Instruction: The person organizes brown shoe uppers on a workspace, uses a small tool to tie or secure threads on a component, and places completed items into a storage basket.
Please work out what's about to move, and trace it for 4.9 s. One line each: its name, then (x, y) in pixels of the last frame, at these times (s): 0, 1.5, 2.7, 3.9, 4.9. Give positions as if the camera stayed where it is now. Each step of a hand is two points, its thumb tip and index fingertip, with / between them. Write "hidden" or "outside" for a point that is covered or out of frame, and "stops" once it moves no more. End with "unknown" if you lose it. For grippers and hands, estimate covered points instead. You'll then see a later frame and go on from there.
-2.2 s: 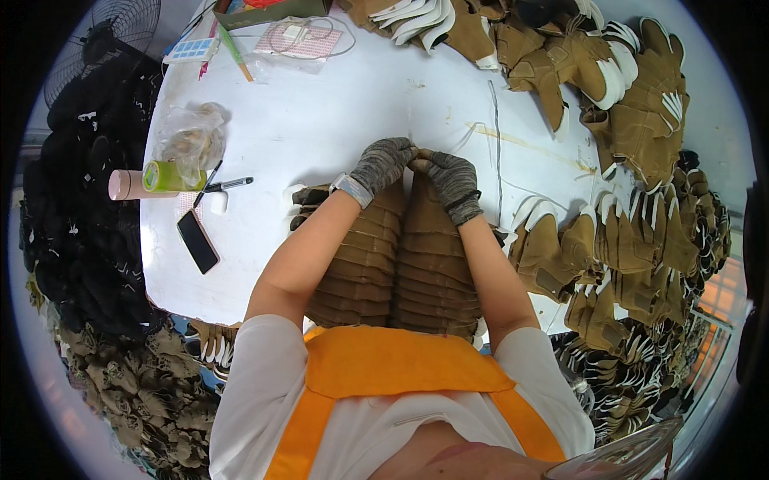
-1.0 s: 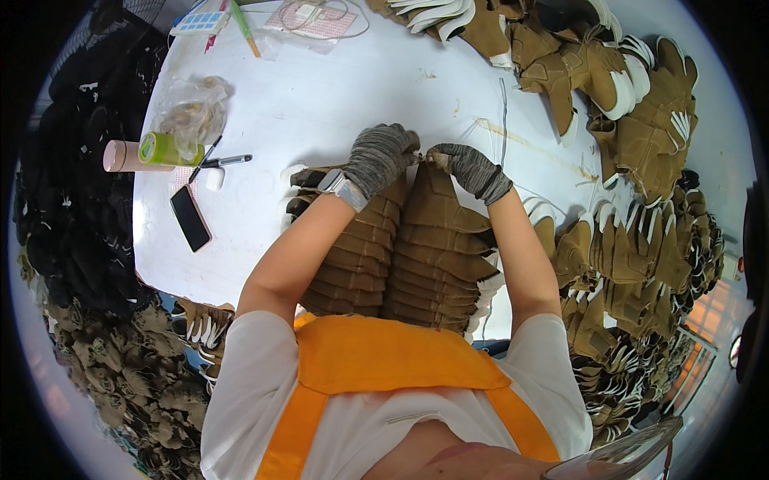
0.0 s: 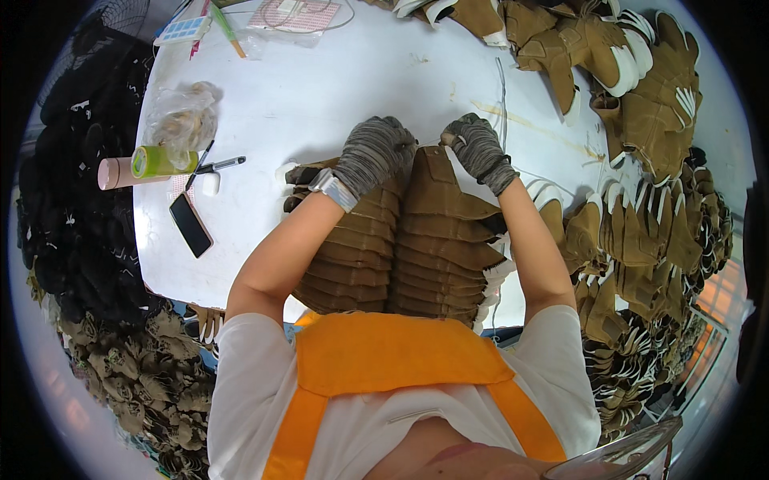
pink thread snips: hidden hidden hidden (420, 125) (467, 135)
white plastic string: hidden (422, 120) (458, 102) (470, 74) (548, 115)
left hand: (411, 149)/(405, 144) (414, 130)/(413, 123) (391, 93)/(385, 86) (438, 94)/(436, 93) (505, 113)/(502, 106)
right hand: (447, 140)/(445, 136) (437, 103)/(440, 100) (487, 273)/(496, 266) (423, 132)/(426, 125) (476, 158)/(461, 142)

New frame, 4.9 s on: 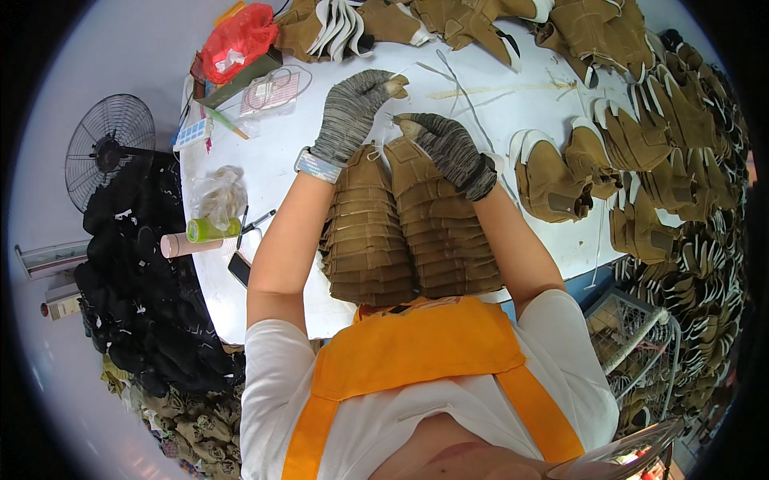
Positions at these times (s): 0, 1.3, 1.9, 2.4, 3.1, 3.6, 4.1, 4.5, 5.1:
pink thread snips: (394, 118) (421, 132) (424, 154) (439, 133) (453, 131) (453, 127) (445, 134) stops
white plastic string: (430, 68) (428, 64) (454, 76) (415, 98) (446, 74) (454, 88) (531, 190) (538, 239) (555, 325)
left hand: (396, 87)/(400, 84) (394, 81)/(404, 82) (418, 108)/(425, 103) (396, 125)/(394, 113) (420, 140)/(411, 124) (374, 138)/(384, 134) (413, 199)/(417, 205) (364, 176)/(365, 192) (508, 368)/(502, 367)
right hand: (406, 130)/(397, 125) (437, 140)/(420, 134) (443, 156)/(424, 154) (447, 148)/(429, 148) (463, 142)/(443, 155) (454, 133)/(458, 129) (483, 194)/(452, 182) (580, 256)/(565, 249) (544, 368)/(537, 362)

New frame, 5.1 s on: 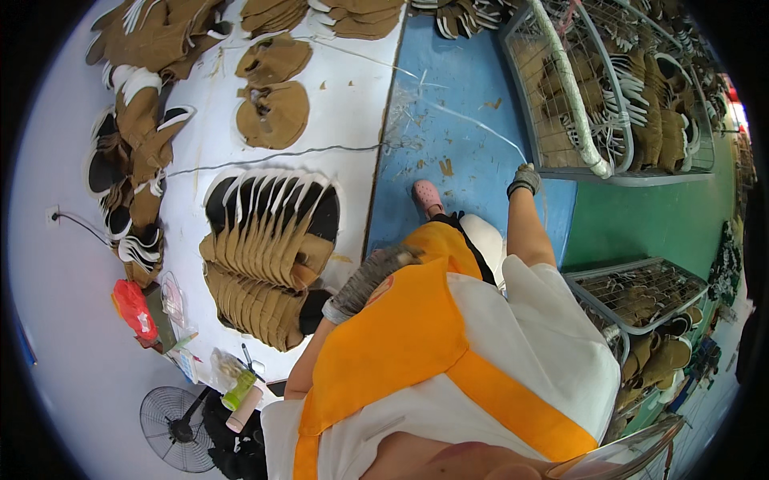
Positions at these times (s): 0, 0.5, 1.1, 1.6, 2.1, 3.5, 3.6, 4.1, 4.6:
bundle of brown shoe uppers with black lining: (267, 258) (267, 258) (267, 258) (267, 258) (267, 258) (269, 269) (274, 265) (252, 297) (203, 336)
white plastic string: (481, 125) (438, 123) (454, 207) (439, 214) (437, 193) hidden hidden hidden hidden
left hand: (401, 250)/(415, 247) (416, 173)/(418, 179) (416, 176)/(417, 176) (417, 182)/(422, 186) (412, 169)/(415, 181) (325, 266)/(340, 250) (316, 270)/(334, 251) (306, 297)/(315, 269) (263, 296)/(276, 275)
right hand: (529, 157)/(518, 162) (383, 122)/(387, 133) (441, 172)/(433, 169) (384, 125)/(384, 123) (405, 151)/(407, 158) (207, 260)/(196, 257) (218, 252)/(214, 242) (183, 305)/(189, 287) (183, 328)/(183, 310)

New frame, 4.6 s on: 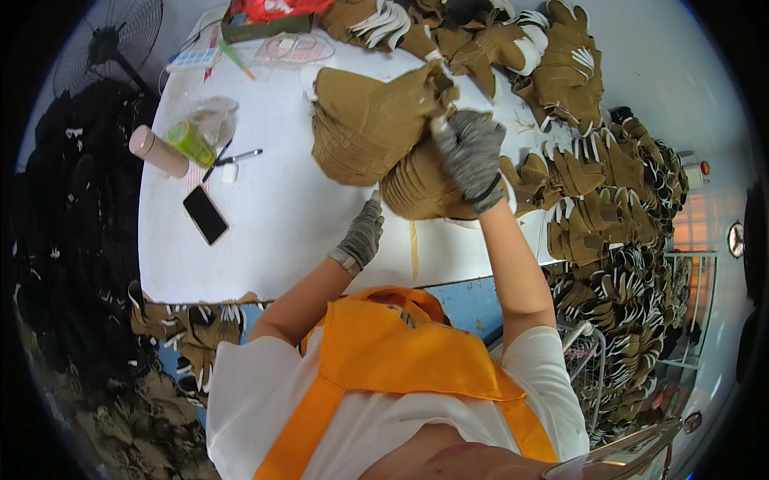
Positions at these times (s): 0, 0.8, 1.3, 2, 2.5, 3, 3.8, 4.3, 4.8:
bundle of brown shoe uppers with black lining: (402, 144) (388, 206) (387, 219) (383, 225) (382, 218) (385, 212) (619, 330) (579, 425) (565, 398)
left hand: (373, 194)/(379, 201) (298, 220)/(317, 209) (302, 189)/(289, 180) (248, 245)/(256, 248) (362, 259)/(372, 249) (365, 233)/(368, 229) (581, 277)/(575, 274) (563, 403)/(551, 403) (507, 318)/(504, 314)
right hand: (433, 128)/(449, 134) (402, 299)/(400, 286) (397, 307)/(391, 296) (398, 312)/(398, 298) (401, 315)/(398, 295) (402, 282)/(401, 268) (645, 362)/(653, 359) (570, 388)/(575, 381) (523, 330)/(521, 321)

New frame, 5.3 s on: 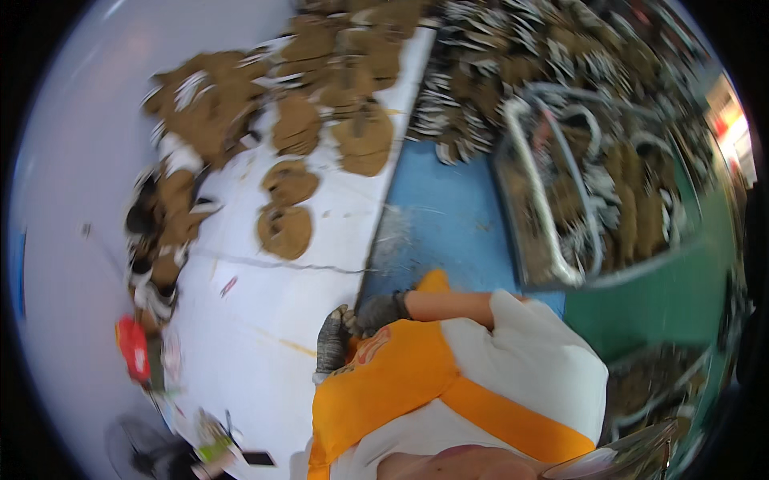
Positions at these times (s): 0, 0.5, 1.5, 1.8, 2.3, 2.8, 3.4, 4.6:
bundle of brown shoe uppers with white toe caps: (147, 234) (147, 234) (147, 234) (145, 221) (139, 226) (122, 244) (172, 252) (164, 301)
left hand: (333, 316)/(345, 309) (296, 390)/(280, 394) (274, 394)/(258, 392) (277, 398)/(259, 394) (279, 399)/(258, 395) (270, 390)/(254, 391) (269, 391)/(255, 391) (250, 370)/(244, 368)
right hand: (363, 337)/(359, 332) (311, 334)/(307, 323) (177, 208)/(180, 192) (162, 196)/(160, 175) (155, 194)/(155, 182) (133, 240)/(128, 229) (194, 201)/(196, 194) (103, 252)/(110, 257)

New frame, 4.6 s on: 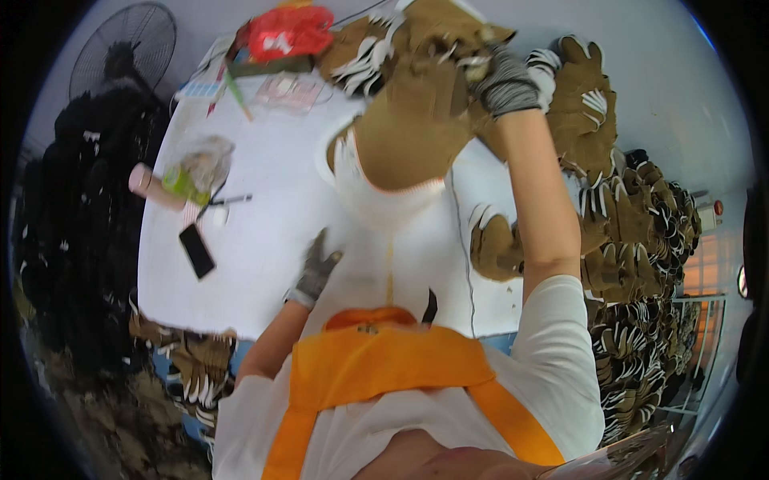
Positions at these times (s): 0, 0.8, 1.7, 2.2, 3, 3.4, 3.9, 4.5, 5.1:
bundle of brown shoe uppers with white toe caps: (408, 120) (334, 224) (322, 213) (315, 198) (334, 209) (330, 217) (336, 215) (333, 220) (334, 205)
left hand: (341, 253)/(325, 232) (260, 280)/(281, 263) (246, 235)/(219, 225) (337, 237)/(301, 208) (348, 259)/(341, 238) (291, 317)/(284, 301) (312, 309)/(312, 298) (319, 291)/(320, 288) (298, 282)/(284, 256)
right hand: (487, 33)/(476, 42) (404, 270)/(397, 284) (392, 305)/(392, 298) (344, 249)/(372, 201) (388, 255)/(408, 235) (381, 302)/(380, 297) (354, 269)/(363, 245) (359, 317)/(366, 287) (389, 271)/(387, 249)

